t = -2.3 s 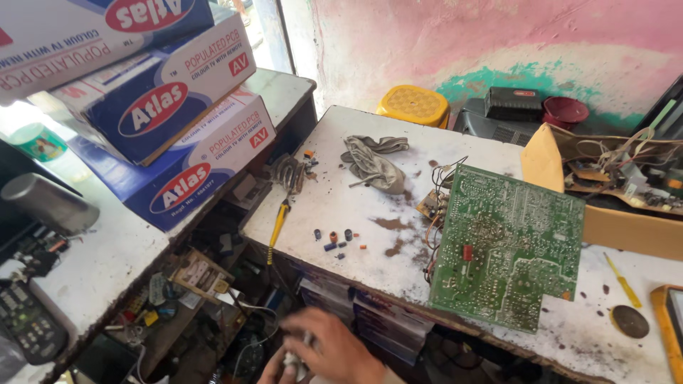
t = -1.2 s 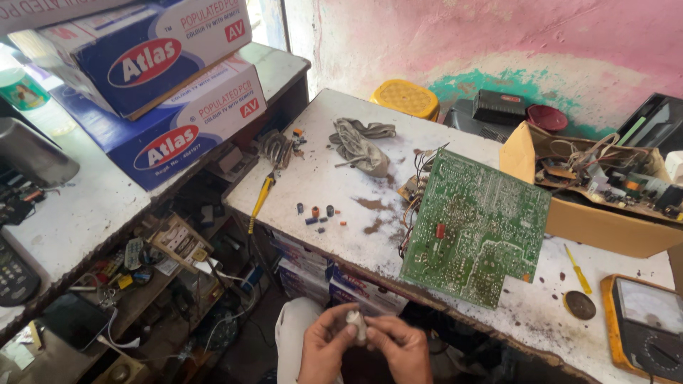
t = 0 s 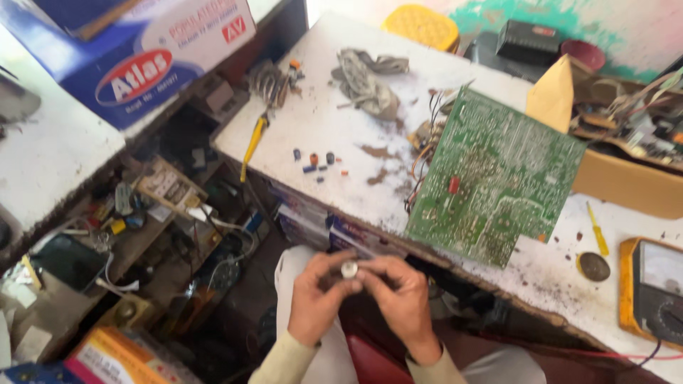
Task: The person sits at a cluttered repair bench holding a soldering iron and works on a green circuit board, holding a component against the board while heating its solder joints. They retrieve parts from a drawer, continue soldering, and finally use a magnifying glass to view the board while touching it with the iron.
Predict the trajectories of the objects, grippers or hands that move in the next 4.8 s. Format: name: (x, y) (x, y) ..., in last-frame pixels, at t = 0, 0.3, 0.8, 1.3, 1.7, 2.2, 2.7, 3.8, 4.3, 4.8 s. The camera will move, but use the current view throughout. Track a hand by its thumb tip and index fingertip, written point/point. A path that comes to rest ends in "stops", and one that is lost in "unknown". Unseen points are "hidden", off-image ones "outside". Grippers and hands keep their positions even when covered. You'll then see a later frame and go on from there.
small white spool of wire: (350, 270) (349, 288) (349, 294) (344, 308) (338, 306) (330, 289) (312, 312) (321, 310) (317, 286) (343, 280)
blue-handled wire cutters: hidden hidden hidden hidden hidden hidden hidden hidden (397, 245) (392, 297)
wooden tool drawer: hidden hidden hidden hidden hidden (368, 228) (366, 228) (370, 251) (380, 250) (380, 250)
left hand: (358, 285)/(352, 255) (356, 298)/(353, 276) (357, 302)/(359, 282) (350, 314)/(355, 298) (347, 314)/(347, 305) (329, 287)/(335, 276) (317, 300)/(320, 296) (335, 299)/(333, 299) (320, 285)/(321, 270) (345, 281)/(348, 264)
right hand: (363, 275)/(360, 264) (362, 287)/(356, 275) (355, 289)/(353, 291) (360, 301)/(358, 305) (364, 303)/(362, 305) (377, 240)/(388, 223) (365, 222)/(383, 213) (348, 221)/(362, 195) (400, 219)/(395, 219) (383, 300)/(387, 272)

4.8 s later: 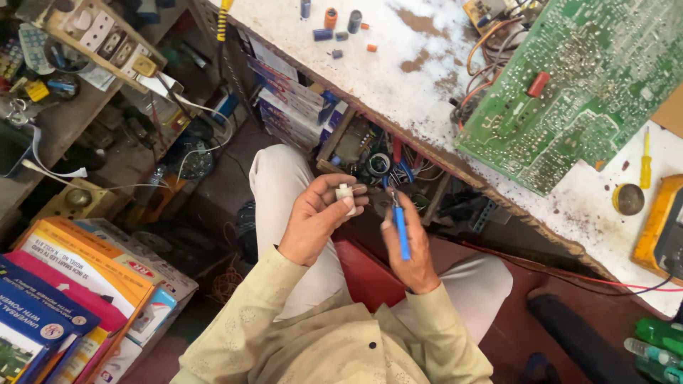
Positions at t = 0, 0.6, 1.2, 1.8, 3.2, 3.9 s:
small white spool of wire: (345, 198) (353, 200) (358, 206) (358, 211) (319, 209) (339, 209)
blue-handled wire cutters: (398, 222) (375, 223) (376, 220) (373, 223) (380, 179) (378, 158)
left hand: (348, 201)/(352, 180) (354, 205)/(359, 184) (362, 211)/(364, 194) (360, 213)/(363, 198) (321, 216)/(323, 192) (336, 219)/(343, 201)
right hand: (387, 224)/(397, 193) (379, 228)/(364, 211) (379, 219)/(367, 205) (380, 218)/(364, 215) (371, 180)/(388, 156) (353, 209)/(357, 206)

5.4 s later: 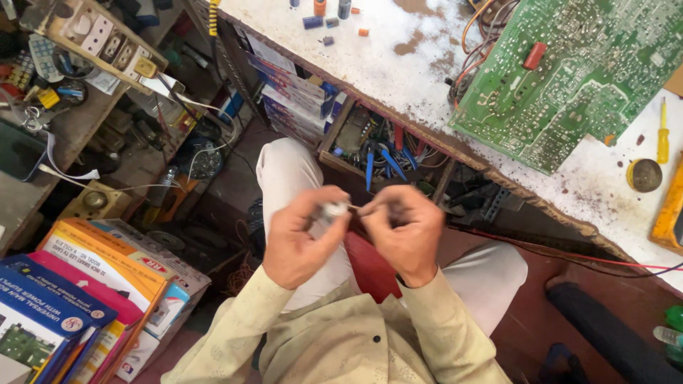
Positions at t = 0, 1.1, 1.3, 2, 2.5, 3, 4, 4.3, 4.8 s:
small white spool of wire: (333, 211) (233, 196) (199, 201) (341, 219) (470, 234) (680, 189) (671, 181) stops
yellow soldering iron: (213, 9) (213, 9) (213, 9) (304, 62) outside outside outside outside outside
wooden tool drawer: (386, 154) (383, 120) (352, 105) hidden hidden hidden hidden hidden hidden
left hand: (336, 216)/(334, 193) (236, 194)/(229, 183) (197, 192)/(196, 185) (223, 167)/(221, 155) (472, 251)/(486, 226) outside outside/(681, 179) stops
right hand: (382, 198)/(383, 198) (383, 123)/(405, 94) (291, 134)/(277, 116) (283, 78)/(312, 95) outside outside outside outside outside

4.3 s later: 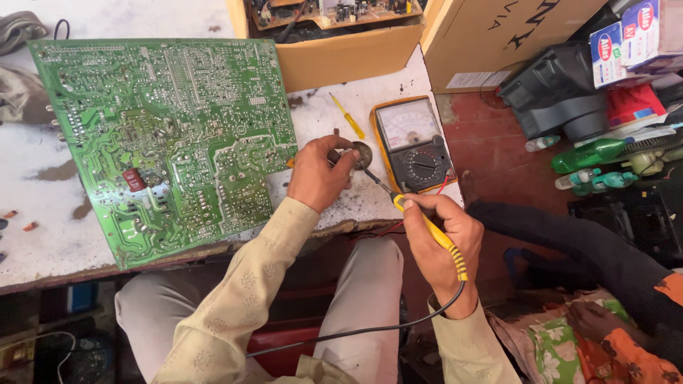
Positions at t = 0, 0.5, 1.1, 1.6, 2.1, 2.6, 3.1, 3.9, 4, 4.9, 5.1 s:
small white spool of wire: (341, 157) (340, 157) (338, 154) (123, 185) (93, 201) (92, 233) (44, 244) (115, 230) (119, 224) (116, 214) (118, 213)
yellow soldering iron: (412, 212) (411, 208) (443, 214) (393, 193) (348, 192) (298, 131) (280, 241) (334, 229) (330, 232) (279, 234) (271, 226)
green circuit board: (171, 142) (171, 142) (171, 142) (171, 142) (171, 142) (198, 133) (201, 180) stops
left hand: (354, 154)/(351, 151) (353, 154)/(350, 151) (353, 154)/(352, 148) (106, 175)/(109, 156) (82, 202)/(68, 188) (77, 238)/(64, 220) (28, 241)/(19, 232) (106, 225)/(99, 210) (109, 220)/(101, 204) (116, 213)/(93, 196) (119, 213)/(95, 197)
right hand: (409, 203)/(408, 195) (411, 197)/(409, 199) (447, 206)/(444, 209) (402, 203)/(398, 200) (344, 201)/(343, 188) (249, 154)/(263, 136) (235, 266)/(241, 250) (315, 305)/(309, 260) (313, 311)/(308, 266) (264, 250)/(257, 234) (254, 241)/(246, 227)

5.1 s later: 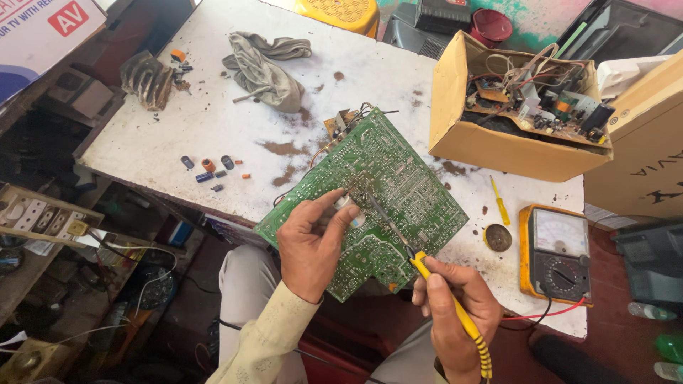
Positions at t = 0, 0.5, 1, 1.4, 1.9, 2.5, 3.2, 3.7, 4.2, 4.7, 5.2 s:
yellow soldering iron: (427, 271) (418, 263) (415, 257) stops
right hand: (434, 280)/(430, 265) (427, 268)/(420, 255) (419, 262)/(414, 247) (423, 252)/(416, 240) (424, 253)/(417, 241) (422, 253)/(415, 242) stops

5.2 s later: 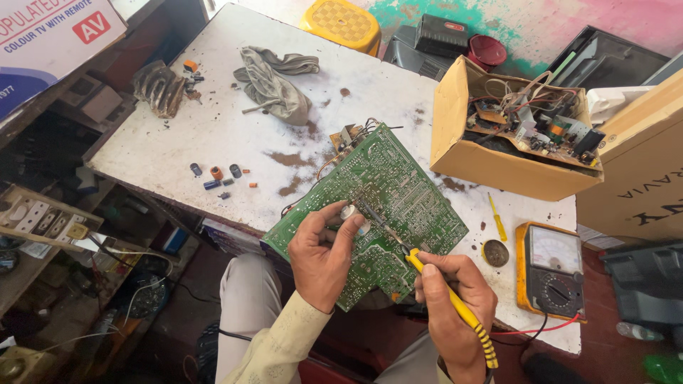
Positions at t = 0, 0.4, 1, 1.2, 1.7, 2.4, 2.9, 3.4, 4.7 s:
small white spool of wire: (355, 219) (357, 219) (356, 219) (356, 219) (357, 218) (357, 216) (147, 328) (285, 253) (359, 214)
yellow soldering iron: (423, 266) (423, 266) (420, 268) (420, 268) (422, 268) (420, 265) (487, 276) (484, 306) (425, 264)
left hand: (358, 219)/(346, 202) (360, 220)/(345, 202) (359, 219)/(346, 202) (360, 219)/(346, 203) (361, 218)/(346, 202) (357, 215)/(343, 198) (148, 316)/(151, 310) (282, 256)/(277, 231) (363, 216)/(350, 199)
right hand: (428, 271)/(422, 259) (429, 270)/(423, 259) (424, 272)/(419, 259) (424, 273)/(418, 259) (427, 272)/(421, 261) (425, 268)/(418, 258) (505, 289)/(494, 286) (504, 324)/(495, 310) (436, 269)/(427, 257)

